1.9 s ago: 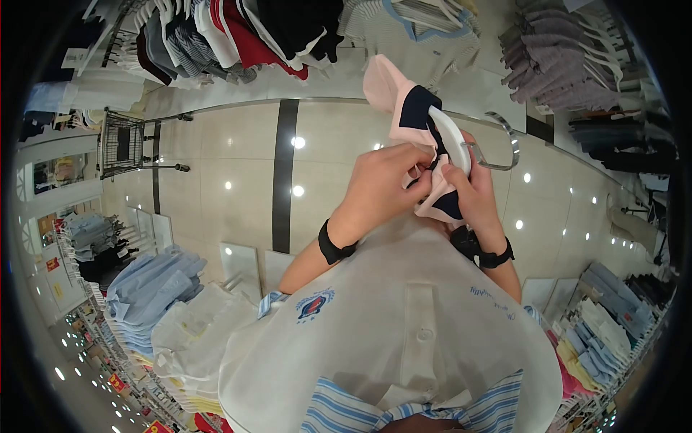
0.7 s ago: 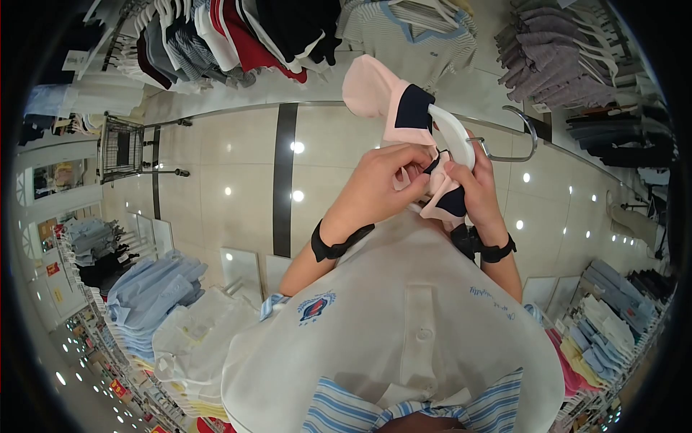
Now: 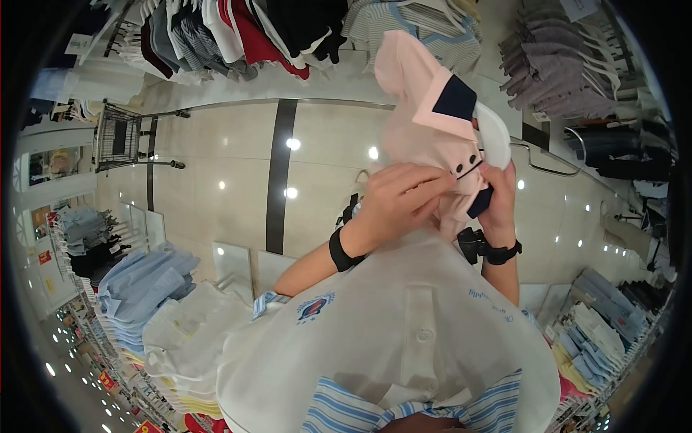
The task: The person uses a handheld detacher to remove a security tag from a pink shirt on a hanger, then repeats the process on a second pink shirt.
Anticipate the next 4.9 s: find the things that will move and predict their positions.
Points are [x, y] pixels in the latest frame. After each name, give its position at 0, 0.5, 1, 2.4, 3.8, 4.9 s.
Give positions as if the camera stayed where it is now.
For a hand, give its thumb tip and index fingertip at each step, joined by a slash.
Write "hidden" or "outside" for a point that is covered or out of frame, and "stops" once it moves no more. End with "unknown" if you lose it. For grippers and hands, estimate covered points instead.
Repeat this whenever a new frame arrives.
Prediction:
pink shirt with navy collar on a white hanger: [438, 130] [405, 127] [345, 121] [453, 88] [468, 53] [301, 77]
left hand: [438, 187]/[447, 177] [421, 178]/[421, 168] [339, 158]/[339, 149] [455, 137]/[457, 123] [475, 97]/[476, 87] [281, 122]/[271, 113]
right hand: [481, 164]/[476, 126] [454, 160]/[448, 119] [389, 124]/[389, 97] [515, 124]/[501, 97] [508, 60]/[491, 36] [387, 93]/[364, 74]

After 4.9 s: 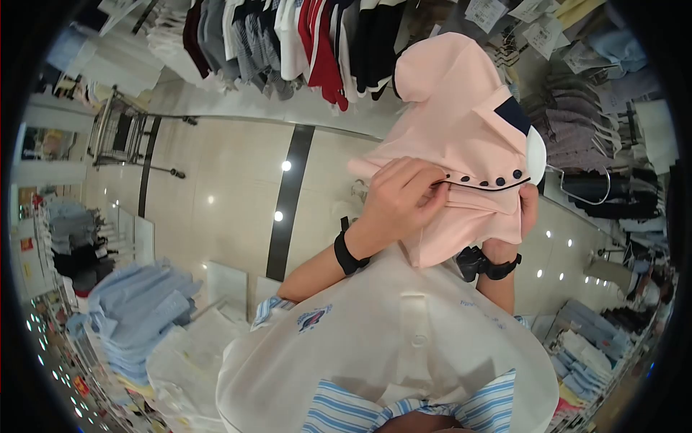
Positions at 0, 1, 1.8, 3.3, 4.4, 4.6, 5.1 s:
pink shirt with navy collar on a white hanger: [460, 149] [505, 188] [448, 99] [486, 126] [493, 124] [494, 119] [499, 130]
left hand: [437, 186]/[439, 179] [480, 226]/[485, 219] [443, 130]/[447, 120] [491, 153]/[490, 146] [492, 137]/[494, 130] [492, 136]/[495, 130] [494, 149]/[499, 142]
right hand: [522, 186]/[503, 162] [533, 208]/[521, 192] [485, 121]/[483, 105] [498, 154]/[493, 128] [503, 143]/[500, 119] [503, 141]/[500, 119] [507, 155]/[505, 135]

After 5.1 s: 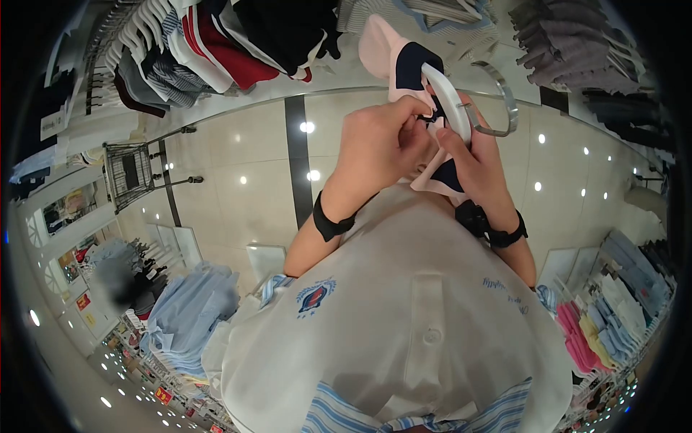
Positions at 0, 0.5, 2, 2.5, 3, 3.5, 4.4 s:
pink shirt with navy collar on a white hanger: [419, 95] [414, 108] [415, 119] [404, 120] [395, 114] [307, 128] [316, 121]
left hand: [416, 126]/[421, 114] [424, 149]/[429, 136] [426, 169]/[429, 153] [413, 159]/[419, 150] [396, 176]/[415, 162] [329, 180]/[323, 167] [327, 170]/[322, 161]
right hand: [441, 130]/[435, 96] [446, 140]/[445, 98] [442, 168]/[434, 119] [440, 159]/[441, 115] [444, 154]/[445, 109] [351, 160]/[343, 119] [339, 158]/[337, 118]

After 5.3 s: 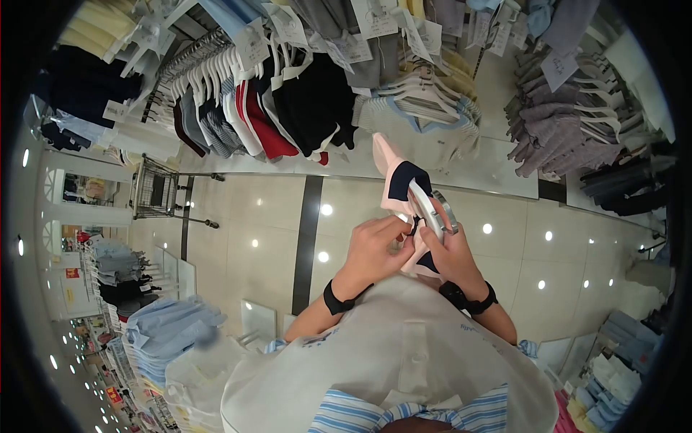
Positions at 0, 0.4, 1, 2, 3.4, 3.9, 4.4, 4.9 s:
pink shirt with navy collar on a white hanger: [409, 204] [396, 191] [308, 175] [357, 186] [342, 196] [348, 198] [356, 199] [355, 200]
left hand: [409, 240]/[406, 235] [398, 226]/[395, 220] [315, 203]/[311, 197] [356, 216]/[357, 209] [352, 227]/[349, 216] [351, 223]/[350, 213] [356, 223]/[359, 216] [354, 232]/[357, 218]
right hand: [425, 229]/[422, 201] [412, 216]/[411, 190] [323, 193]/[326, 173] [364, 215]/[369, 186] [365, 226]/[366, 186] [361, 223]/[367, 188] [370, 226]/[377, 191] [373, 225]/[380, 192]

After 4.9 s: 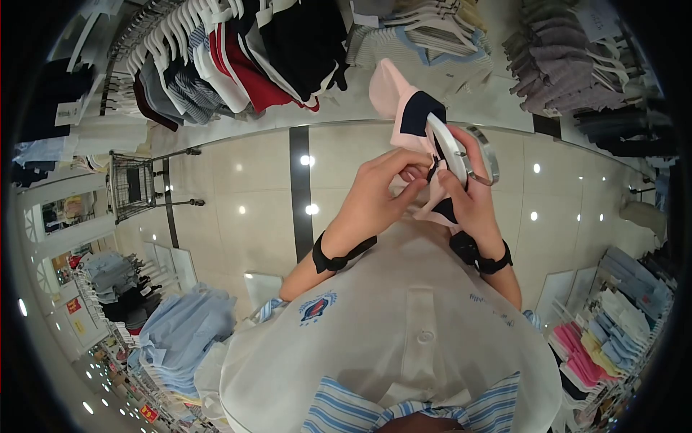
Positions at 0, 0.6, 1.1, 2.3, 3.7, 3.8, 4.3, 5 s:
pink shirt with navy collar on a white hanger: [418, 141] [411, 140] [469, 145] [441, 149] [316, 186] [339, 182] [485, 175] [469, 185]
left hand: [423, 181]/[429, 164] [414, 176]/[414, 164] [463, 184]/[468, 172] [447, 193]/[448, 184] [331, 221]/[322, 212] [356, 219]/[346, 211] [478, 211]/[478, 203] [476, 219]/[469, 218]
right hand: [444, 170]/[448, 129] [434, 172]/[438, 130] [481, 181]/[489, 142] [461, 185]/[463, 138] [337, 220]/[336, 180] [362, 215]/[362, 176] [493, 209]/[498, 170] [486, 214]/[486, 171]

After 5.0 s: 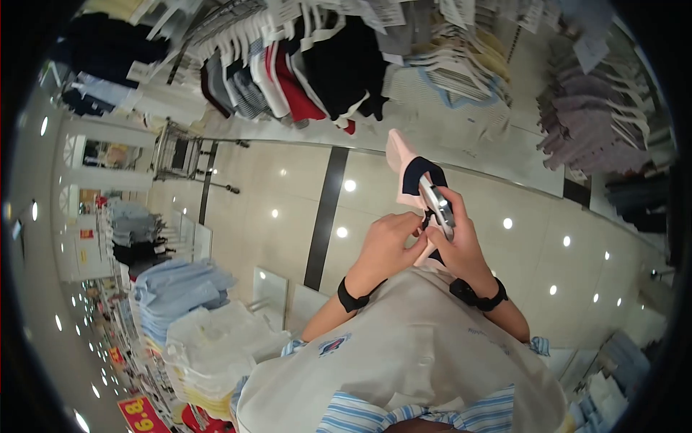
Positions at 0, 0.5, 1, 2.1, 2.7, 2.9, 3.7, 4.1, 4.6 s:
pink shirt with navy collar on a white hanger: [419, 200] [417, 211] [409, 200] [302, 169] [332, 166] [358, 164] [376, 175] [370, 177] [378, 170]
left hand: [424, 235]/[417, 231] [425, 246]/[421, 236] [413, 237]/[411, 225] [309, 198]/[308, 192] [336, 198]/[335, 190] [360, 199]/[360, 190] [382, 212]/[380, 205] [381, 216]/[380, 207] [382, 208]/[380, 197]
right hand: [430, 229]/[436, 190] [435, 242]/[438, 203] [424, 231]/[430, 193] [313, 194]/[315, 162] [347, 195]/[354, 161] [373, 196]/[383, 162] [397, 206]/[402, 168] [395, 214]/[396, 171] [400, 203]/[411, 165]

